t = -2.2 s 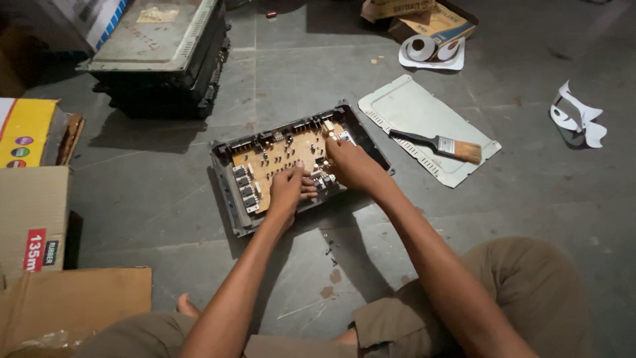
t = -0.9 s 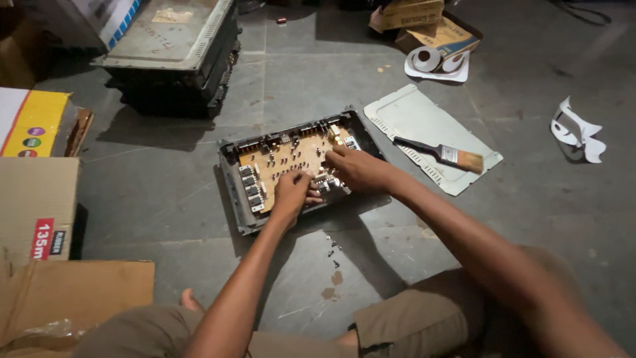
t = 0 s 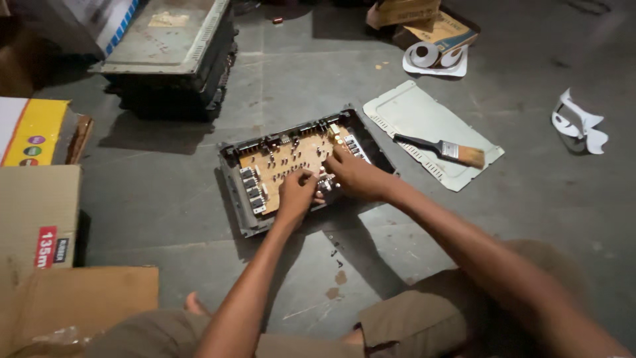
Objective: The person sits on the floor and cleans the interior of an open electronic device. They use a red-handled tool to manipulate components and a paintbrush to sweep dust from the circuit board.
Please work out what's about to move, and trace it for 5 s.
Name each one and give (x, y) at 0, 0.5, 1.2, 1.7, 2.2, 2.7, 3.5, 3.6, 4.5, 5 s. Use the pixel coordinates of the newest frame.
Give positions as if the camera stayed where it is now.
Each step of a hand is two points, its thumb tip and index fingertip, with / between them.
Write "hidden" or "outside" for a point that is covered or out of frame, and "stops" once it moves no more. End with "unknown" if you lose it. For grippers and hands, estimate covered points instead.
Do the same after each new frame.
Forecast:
right hand: (333, 177)/(328, 166) (333, 170)/(338, 157) (331, 172)/(339, 159) (339, 179)/(333, 160) (343, 177)/(337, 164) (337, 182)/(338, 164) (341, 173)/(344, 162) (336, 175)/(345, 163) (339, 174)/(336, 144) (334, 171)/(349, 174)

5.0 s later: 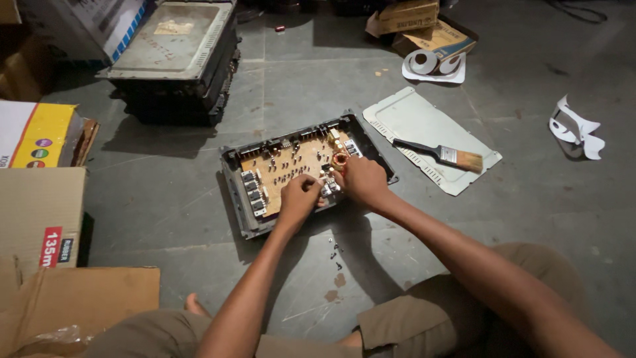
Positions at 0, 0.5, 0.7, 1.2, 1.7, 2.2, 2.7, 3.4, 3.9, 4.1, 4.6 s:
open black amplifier case with circuit board: (303, 174) (303, 174) (303, 174) (301, 178) (308, 174) (315, 161) (311, 158) (311, 161) (313, 156) stops
red-handled screwdriver: (342, 174) (351, 172) (355, 171) (365, 169) (368, 160) (371, 150) (387, 154) (383, 172) (383, 171) (383, 170) (360, 155)
left hand: (320, 180)/(319, 185) (328, 187)/(323, 186) (332, 189)/(324, 183) (327, 218)/(330, 210) (328, 211)/(330, 209) (279, 178)/(256, 171) (287, 177)/(291, 193) (268, 203)/(264, 196) (272, 231)/(276, 220) (273, 228)/(273, 219) (291, 188)/(295, 181)
right hand: (334, 175)/(349, 179) (343, 183)/(338, 167) (343, 177)/(341, 166) (364, 170)/(372, 163) (373, 185)/(385, 179) (367, 152)/(372, 153) (387, 149)/(396, 150) (378, 167)/(390, 181) (379, 170)/(391, 178) (379, 170)/(392, 179) (359, 165)/(353, 153)

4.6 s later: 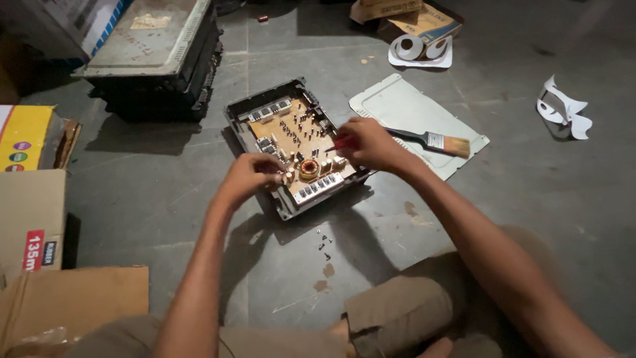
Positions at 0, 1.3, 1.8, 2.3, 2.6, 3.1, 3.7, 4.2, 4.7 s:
red-handled screwdriver: (344, 144) (313, 166) (315, 164) (313, 165) (313, 164) (320, 165) (307, 179) (302, 187) (301, 186)
left hand: (277, 180)/(281, 173) (298, 183)/(304, 175) (299, 184)/(305, 176) (299, 184)/(304, 176) (298, 180)/(304, 177) (300, 177)/(305, 175) (294, 190)/(300, 179) (295, 192)/(308, 173) (292, 192)/(300, 174)
right hand: (344, 153)/(337, 142) (316, 172)/(311, 163) (317, 174)/(312, 161) (322, 174)/(312, 165) (316, 170)/(313, 160) (312, 165)/(314, 161) (309, 183)/(303, 171) (309, 192)/(295, 182) (305, 191)/(296, 182)

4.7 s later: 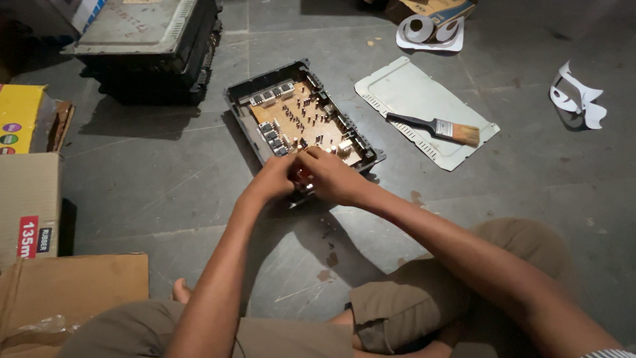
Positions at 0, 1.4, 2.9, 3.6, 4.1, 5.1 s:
left hand: (294, 180)/(302, 162) (295, 185)/(306, 176) (300, 186)/(307, 176) (298, 186)/(304, 171) (294, 181)/(303, 170) (286, 183)/(294, 155)
right hand: (307, 179)/(298, 170) (295, 182)/(305, 171) (297, 177)/(294, 164) (294, 176)/(302, 165) (298, 181)/(297, 165) (300, 181)/(299, 164)

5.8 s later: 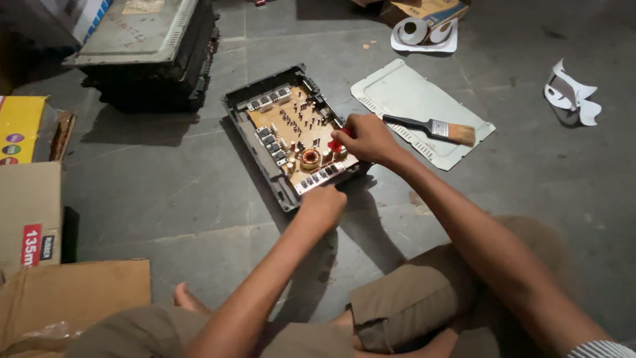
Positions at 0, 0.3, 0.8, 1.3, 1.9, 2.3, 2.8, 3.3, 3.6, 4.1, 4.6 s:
red-handled screwdriver: (338, 141) (337, 141) (338, 144) (334, 154) (330, 145) (330, 141) (333, 144) (327, 152) (323, 155) stops
left hand: (328, 211)/(330, 206) (335, 217)/(336, 218) (333, 219)/(336, 218) (335, 223)/(334, 215) (310, 153)/(314, 155) (311, 151)/(317, 161) (315, 155)/(319, 163) (317, 171)/(317, 164) (313, 173)/(315, 165) stops
right hand: (334, 135)/(350, 136) (335, 135)/(350, 136) (333, 140)/(350, 138) (334, 149)/(346, 146) (334, 135)/(336, 131) (334, 132)/(335, 128) (339, 139)/(331, 132) (340, 157)/(323, 142) (329, 166)/(319, 151) stops

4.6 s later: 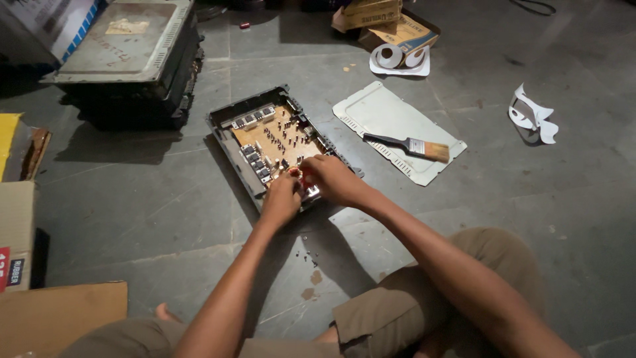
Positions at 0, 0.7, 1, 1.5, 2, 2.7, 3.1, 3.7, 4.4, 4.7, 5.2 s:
left hand: (298, 190)/(298, 187) (301, 190)/(300, 180) (307, 193)/(300, 178) (309, 194)/(303, 177) (304, 190)/(298, 178) (300, 193)/(301, 176) (298, 190)/(301, 173) (303, 186)/(298, 173) (306, 189)/(300, 173) stops
right hand: (312, 181)/(303, 169) (299, 187)/(303, 172) (299, 191)/(302, 179) (305, 190)/(305, 178) (301, 187)/(298, 177) (297, 181)/(314, 174) (302, 182)/(310, 173) (299, 185)/(307, 176) (294, 184)/(307, 172) (303, 185)/(304, 170) (303, 185)/(303, 170)

